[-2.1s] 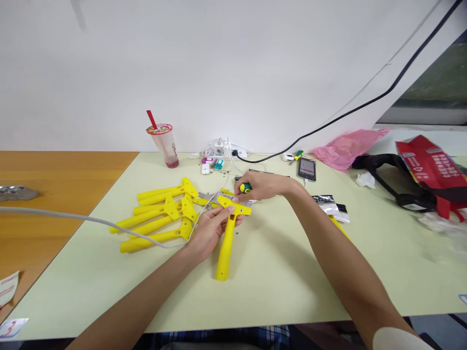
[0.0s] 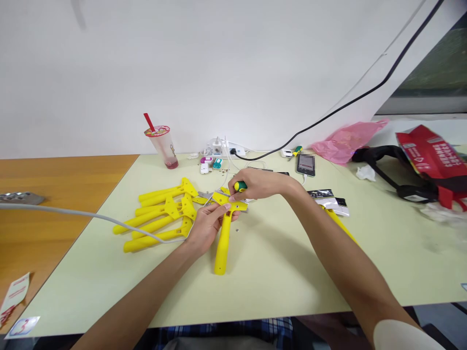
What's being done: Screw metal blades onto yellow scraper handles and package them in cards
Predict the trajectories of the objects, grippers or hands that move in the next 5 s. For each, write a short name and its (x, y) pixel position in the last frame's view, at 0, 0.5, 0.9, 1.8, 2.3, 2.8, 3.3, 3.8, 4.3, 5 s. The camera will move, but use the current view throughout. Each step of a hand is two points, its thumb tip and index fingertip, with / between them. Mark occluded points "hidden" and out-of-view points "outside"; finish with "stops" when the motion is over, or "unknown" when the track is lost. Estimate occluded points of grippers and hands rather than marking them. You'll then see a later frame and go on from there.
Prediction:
yellow scraper with metal blade: (225, 234) (221, 230) (196, 204) (202, 208) (203, 208) (206, 213) (221, 236) stops
green and yellow screwdriver: (239, 186) (241, 183) (242, 198) (233, 217) (235, 215) (238, 213) (234, 188) (232, 194) (234, 192) (235, 190)
left hand: (233, 204)/(230, 209) (229, 201)/(227, 206) (190, 179)/(190, 181) (199, 183)/(200, 184) (200, 183)/(201, 185) (211, 188)/(211, 190) (237, 212)/(237, 214) stops
right hand: (233, 200)/(237, 199) (230, 198)/(238, 197) (240, 219)/(241, 210) (241, 232)/(239, 224) (246, 230)/(241, 223) (245, 226)/(245, 222) (234, 197)/(236, 197) (232, 206)/(231, 207) (232, 203)/(231, 204) (232, 201)/(227, 193)

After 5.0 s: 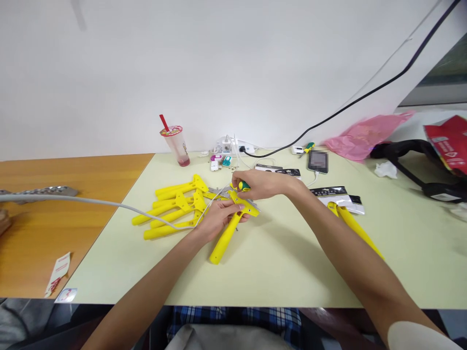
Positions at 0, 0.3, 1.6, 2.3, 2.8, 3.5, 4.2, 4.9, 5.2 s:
yellow scraper with metal blade: (230, 228) (230, 229) (243, 198) (224, 222) (203, 215) (203, 217) (203, 217) (214, 226) (214, 228)
green and yellow screwdriver: (244, 186) (243, 185) (248, 175) (258, 163) (249, 165) (235, 201) (238, 197) (247, 167) (242, 169)
small metal screw: (237, 229) (237, 229) (237, 229) (237, 229) (237, 229) (237, 229) (237, 225) (227, 202) (224, 198)
left hand: (246, 206)/(245, 209) (247, 205)/(246, 208) (239, 210)/(256, 197) (236, 200)/(227, 190) (212, 197)/(209, 189) (212, 198)/(207, 188) (214, 198)/(209, 189) (227, 209)/(222, 201) (226, 210)/(223, 202)
right hand: (241, 196)/(237, 189) (238, 195)/(234, 191) (240, 185)/(241, 185) (236, 174)/(241, 174) (240, 173)/(242, 167) (228, 209)/(231, 199) (230, 205)/(233, 195) (235, 177)/(238, 166) (232, 178)/(233, 169)

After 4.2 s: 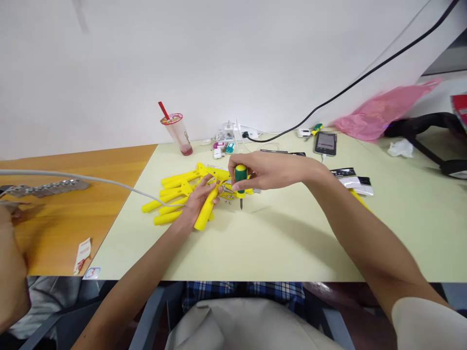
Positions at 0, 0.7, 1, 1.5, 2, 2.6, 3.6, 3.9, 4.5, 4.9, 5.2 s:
yellow scraper with metal blade: (208, 203) (219, 211) (219, 213) (218, 213) (218, 214) (218, 214) (223, 219) stops
green and yellow screwdriver: (241, 181) (248, 149) (243, 151) (242, 154) (242, 153) (240, 155) (232, 169) (235, 166) stops
small metal screw: (242, 209) (230, 186) (227, 182) (226, 182) (226, 183) (227, 184) hidden hidden hidden hidden hidden
left hand: (217, 184)/(212, 176) (231, 194)/(226, 187) (230, 195)/(226, 188) (229, 195)/(227, 187) (230, 195)/(226, 188) (231, 196)/(226, 189) (234, 201)/(231, 194) stops
right hand: (233, 189)/(236, 180) (236, 160)/(239, 149) (234, 161)/(235, 152) (232, 163)/(233, 155) (232, 163)/(233, 156) (229, 167)/(232, 158) (225, 179)/(223, 175) (231, 174)/(228, 174) (227, 175)/(229, 171) (228, 173)/(224, 167) (233, 175)/(221, 170)

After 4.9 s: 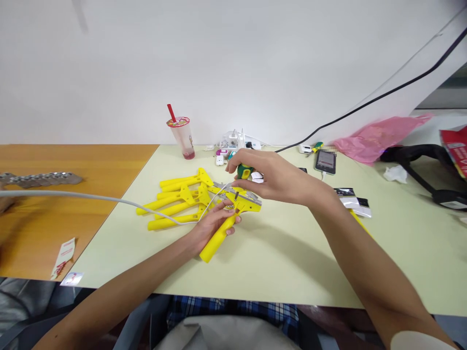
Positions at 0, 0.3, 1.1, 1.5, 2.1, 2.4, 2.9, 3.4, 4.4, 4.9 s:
right hand: (236, 184)/(232, 177) (240, 186)/(228, 180) (234, 190)/(231, 187) (234, 186)/(228, 178) (241, 187)/(234, 182) (231, 187)/(233, 180) (243, 185)/(236, 180) (250, 190)/(238, 181) (236, 185)/(231, 179) (231, 184)/(232, 178)

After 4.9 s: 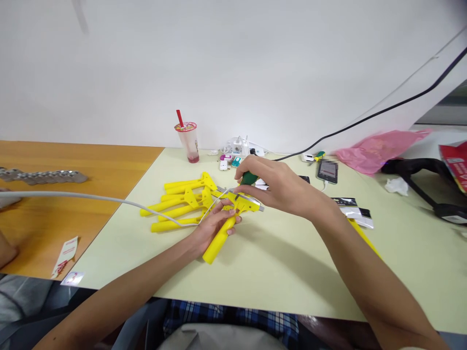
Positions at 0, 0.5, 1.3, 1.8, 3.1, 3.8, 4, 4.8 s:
yellow scraper with metal blade: (224, 231) (224, 232) (223, 231) (223, 229) (220, 229) (216, 227) (215, 224) (222, 229)
green and yellow screwdriver: (248, 180) (248, 179) (248, 180) (247, 178) (247, 189) (241, 187) (252, 181) (292, 156)
left hand: (238, 212)/(230, 204) (238, 213)/(230, 203) (237, 211)/(229, 204) (237, 211)/(229, 203) (234, 208)/(227, 200) (230, 207)/(222, 197) (226, 204)/(219, 194) (235, 209)/(229, 201)
right hand: (239, 189)/(239, 183) (241, 188)/(239, 182) (242, 189)/(238, 181) (238, 189)/(238, 183) (237, 203)/(242, 194) (233, 197)/(245, 195) (241, 189)/(249, 192) (274, 142)/(278, 169)

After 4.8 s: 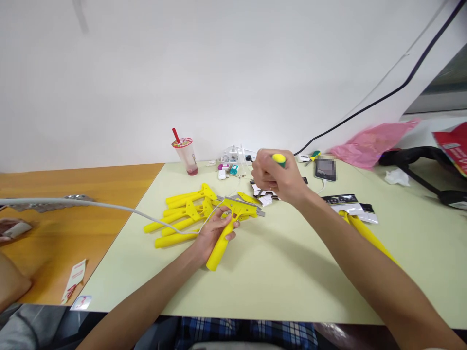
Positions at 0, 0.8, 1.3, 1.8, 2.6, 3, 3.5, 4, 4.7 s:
green and yellow screwdriver: (277, 162) (254, 184) (242, 182) (232, 179) (225, 186) (232, 177) (250, 188) (250, 190) (284, 149)
left hand: (234, 217)/(228, 209) (240, 222)/(234, 216) (239, 221)/(232, 215) (235, 217)/(228, 211) (239, 219)/(232, 215) (238, 220)/(231, 212) (230, 219)/(223, 204) (236, 228)/(231, 215) (227, 214)/(219, 204)
right hand: (257, 153)/(267, 175) (246, 163)/(252, 190) (229, 175)/(234, 176) (225, 190)/(221, 170) (219, 198)/(210, 177) (226, 185)/(217, 168) (240, 201)/(257, 196) (240, 204)/(253, 203) (262, 139)/(266, 148)

